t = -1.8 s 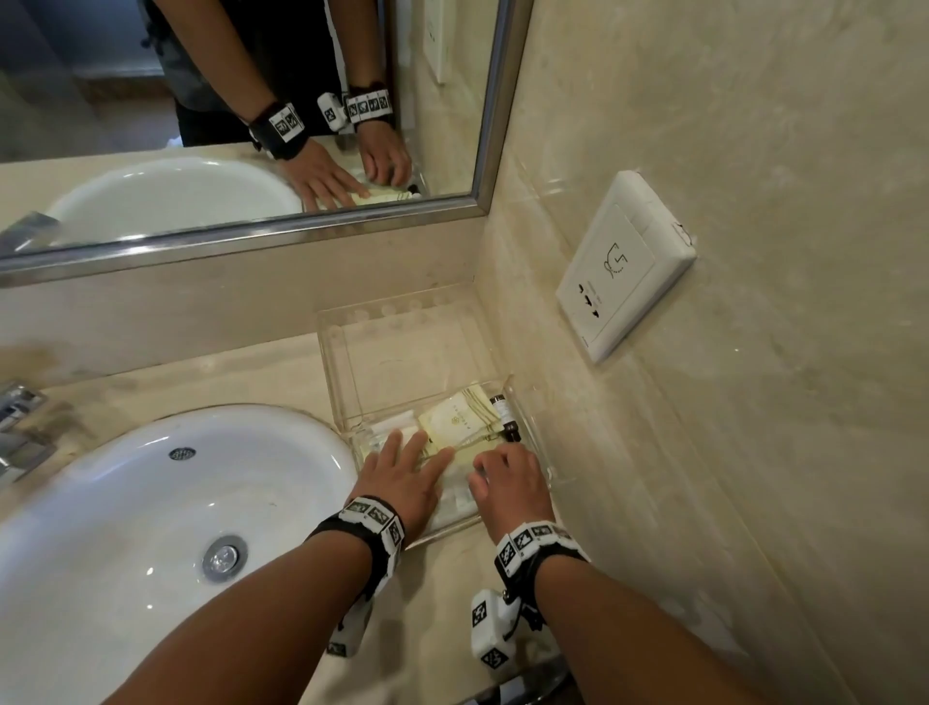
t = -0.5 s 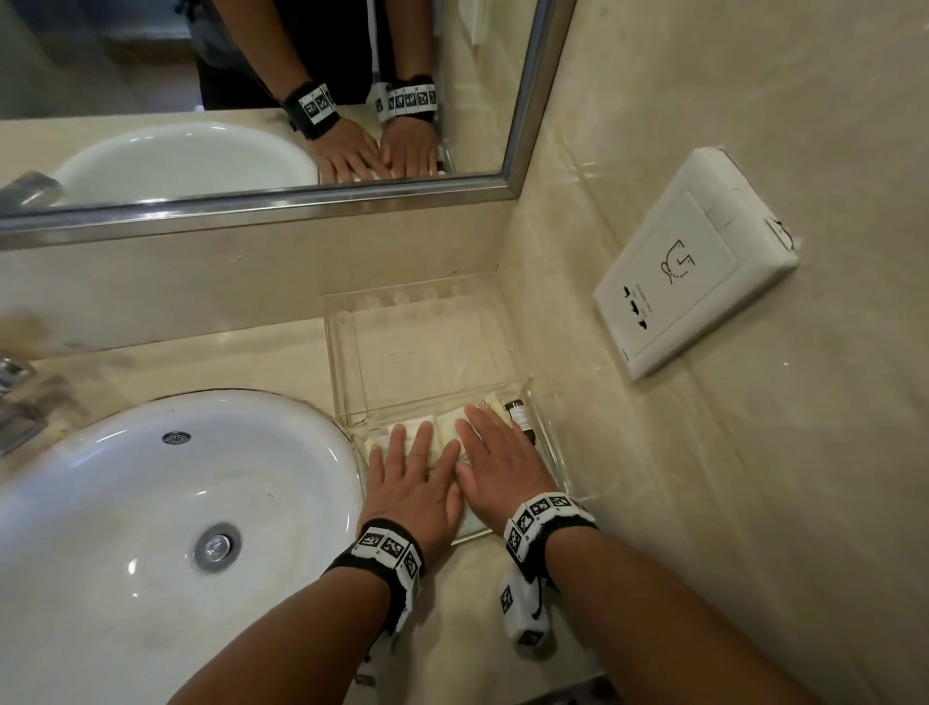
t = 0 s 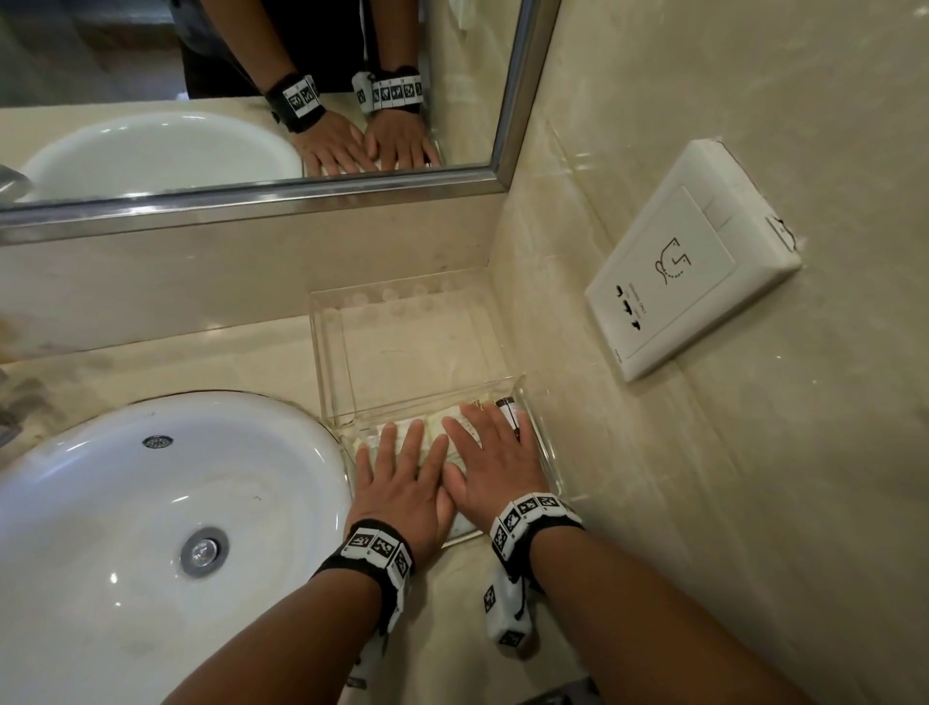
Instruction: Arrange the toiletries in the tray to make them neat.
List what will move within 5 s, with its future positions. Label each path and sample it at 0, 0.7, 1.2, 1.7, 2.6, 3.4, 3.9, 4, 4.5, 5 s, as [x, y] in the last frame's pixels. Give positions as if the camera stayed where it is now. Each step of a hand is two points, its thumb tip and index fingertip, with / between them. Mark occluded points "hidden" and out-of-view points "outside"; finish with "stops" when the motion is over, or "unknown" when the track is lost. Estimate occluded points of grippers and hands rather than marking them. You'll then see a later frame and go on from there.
left hand: [450, 480]/[440, 430] [448, 480]/[440, 430] [447, 482]/[440, 431] [449, 483]/[439, 433] [413, 539]/[382, 457] [399, 559]/[383, 452] [402, 544]/[372, 440] stops
right hand: [449, 461]/[449, 413] [449, 458]/[447, 413] [449, 460]/[446, 417] [448, 458]/[446, 416] [451, 506]/[466, 446] [476, 526]/[456, 439] [466, 524]/[448, 437] [463, 526]/[447, 438] [463, 525]/[446, 443] [462, 523]/[443, 449]

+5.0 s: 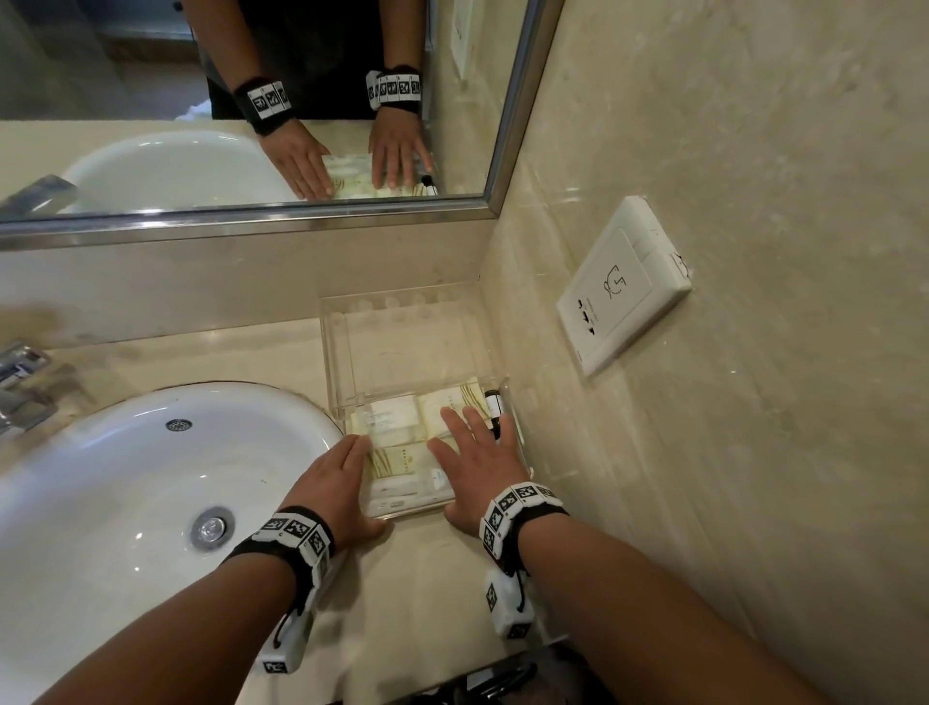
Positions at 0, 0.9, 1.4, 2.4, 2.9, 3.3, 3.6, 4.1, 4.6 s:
clear acrylic drawer tray of toiletries: [431, 446] [425, 439] [423, 423] [419, 417] [422, 407] [418, 399] [416, 397] stops
left hand: [397, 520]/[368, 429] [397, 520]/[363, 432] [384, 493]/[361, 412] [378, 490]/[381, 407] [379, 474]/[359, 390] [374, 465]/[360, 388] [374, 460]/[360, 387] stops
right hand: [449, 505]/[434, 439] [449, 494]/[434, 429] [440, 481]/[440, 399] [435, 483]/[435, 418] [437, 463]/[438, 399] [441, 456]/[448, 405] [440, 452]/[439, 405] [441, 449]/[445, 402] [453, 441]/[445, 395]

